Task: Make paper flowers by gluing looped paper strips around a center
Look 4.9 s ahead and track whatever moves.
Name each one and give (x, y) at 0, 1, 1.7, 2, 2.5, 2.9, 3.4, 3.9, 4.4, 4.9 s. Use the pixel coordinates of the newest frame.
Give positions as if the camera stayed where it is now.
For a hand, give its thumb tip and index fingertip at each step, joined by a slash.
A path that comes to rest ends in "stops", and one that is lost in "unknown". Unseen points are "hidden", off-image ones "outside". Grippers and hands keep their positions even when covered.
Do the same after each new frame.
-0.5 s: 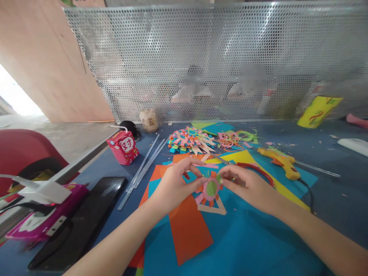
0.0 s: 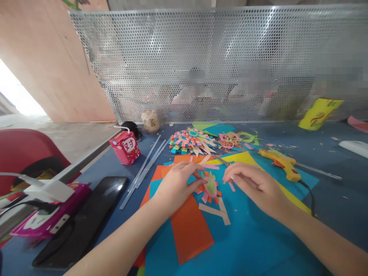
pink paper flower with green center and looped petals: (210, 187) (195, 185) stops
left hand: (207, 180)/(207, 172) (193, 157)/(198, 162) (218, 196)/(222, 188) (218, 196)/(223, 180) (219, 195)/(221, 173) (214, 195)/(224, 184) (214, 190)/(221, 177) (217, 193)/(218, 170) (212, 181)/(210, 164) (200, 177)/(209, 168)
right hand: (232, 176)/(228, 183) (220, 191)/(219, 191) (220, 193)/(219, 191) (220, 195)/(218, 190) (220, 192)/(219, 191) (221, 194)/(220, 194) (218, 199)/(219, 198) (220, 195)/(218, 195) (224, 190)/(216, 186) (230, 189)/(212, 179)

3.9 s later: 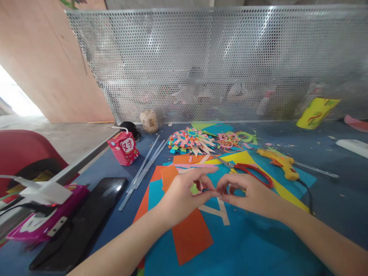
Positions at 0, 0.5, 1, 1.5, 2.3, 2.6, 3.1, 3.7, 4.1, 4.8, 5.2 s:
left hand: (217, 193)/(217, 170) (211, 182)/(209, 164) (199, 178)/(208, 168) (214, 189)/(218, 170) (216, 199)/(226, 191) (216, 197)/(226, 191) (216, 189)/(217, 168) (221, 201)/(235, 190) (221, 200)/(239, 188) (224, 207)/(240, 178) (225, 214)/(248, 193)
right hand: (219, 195)/(218, 195) (223, 190)/(215, 186) (229, 189)/(211, 179) (224, 191)/(218, 186) (221, 201)/(220, 198) (221, 200)/(219, 198) (221, 198)/(219, 197) (224, 206)/(222, 203) (225, 209)/(224, 203) (229, 213)/(224, 205) (231, 219)/(227, 209)

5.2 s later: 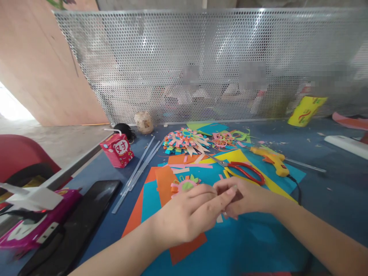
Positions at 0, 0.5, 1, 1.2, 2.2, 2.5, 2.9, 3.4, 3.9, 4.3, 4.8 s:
pink paper flower with green center and looped petals: (186, 186) (186, 186) (186, 186) (186, 186) (186, 186) (186, 186) (188, 193) (192, 188) (213, 169) (213, 168) (212, 160)
narrow orange paper sheet: (187, 249) (187, 249) (187, 249) (187, 249) (187, 249) (187, 249) (187, 249) (187, 249) (187, 249) (187, 249) (184, 236)
left hand: (217, 212)/(237, 191) (212, 201)/(218, 188) (215, 229)/(231, 205) (208, 225)/(219, 186) unknown
right hand: (223, 217)/(219, 207) (220, 202)/(215, 200) (217, 203)/(213, 199) (211, 209)/(212, 204) (207, 206)/(208, 201) (209, 200)/(209, 200) (193, 184)/(190, 175) (196, 171)/(196, 167) (217, 156)/(221, 151) (211, 168)/(212, 165) (214, 160)/(216, 160)

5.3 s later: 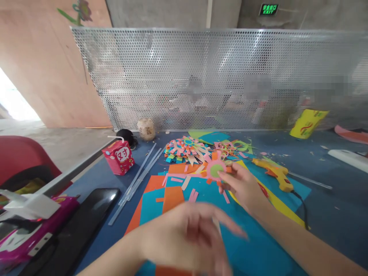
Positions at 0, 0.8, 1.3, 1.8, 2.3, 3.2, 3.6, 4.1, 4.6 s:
pink paper flower with green center and looped petals: (216, 170) (221, 196) (222, 193) (210, 186) (208, 188) (207, 189) (210, 181) (215, 174) (212, 180)
narrow orange paper sheet: (180, 253) (175, 250) (175, 250) (175, 250) (175, 250) (175, 250) (175, 250) (175, 250) (171, 267)
right hand: (217, 170)/(222, 170) (235, 202)/(226, 203) (232, 198)/(225, 199) (214, 184)/(215, 172) (213, 186)/(213, 174) (211, 189)/(212, 177) (213, 179)/(216, 170) (217, 174)/(223, 166) (219, 179)/(215, 168)

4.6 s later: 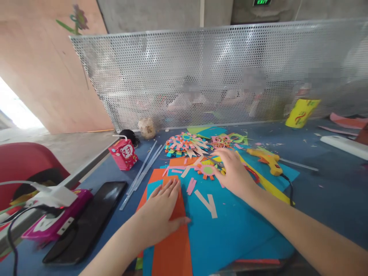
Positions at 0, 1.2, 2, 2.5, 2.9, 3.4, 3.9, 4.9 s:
narrow orange paper sheet: (173, 238) (167, 222) (176, 232) (162, 237) stops
left hand: (188, 218)/(182, 184) (184, 237)/(189, 199) (176, 224)/(176, 191) (175, 212)/(184, 184) (173, 207)/(177, 178) (180, 216)/(209, 209) (178, 215)/(205, 203) (166, 211)/(172, 177)
right hand: (213, 168)/(209, 158) (194, 196)/(175, 184) (193, 198)/(179, 192) (192, 198)/(180, 193) (192, 199)/(178, 192) (191, 203)/(178, 193) (190, 202)/(178, 193) (194, 200)/(178, 192)

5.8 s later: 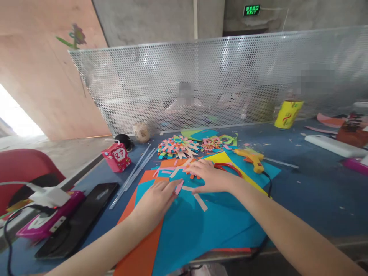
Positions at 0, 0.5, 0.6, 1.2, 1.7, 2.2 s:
left hand: (175, 192)/(182, 183) (184, 193)/(191, 176) (186, 198)/(194, 182) (212, 202)/(219, 174) (210, 215)/(212, 180) unknown
right hand: (192, 193)/(184, 172) (190, 185)/(188, 162) (190, 181)/(190, 160) (194, 177)/(195, 157) stops

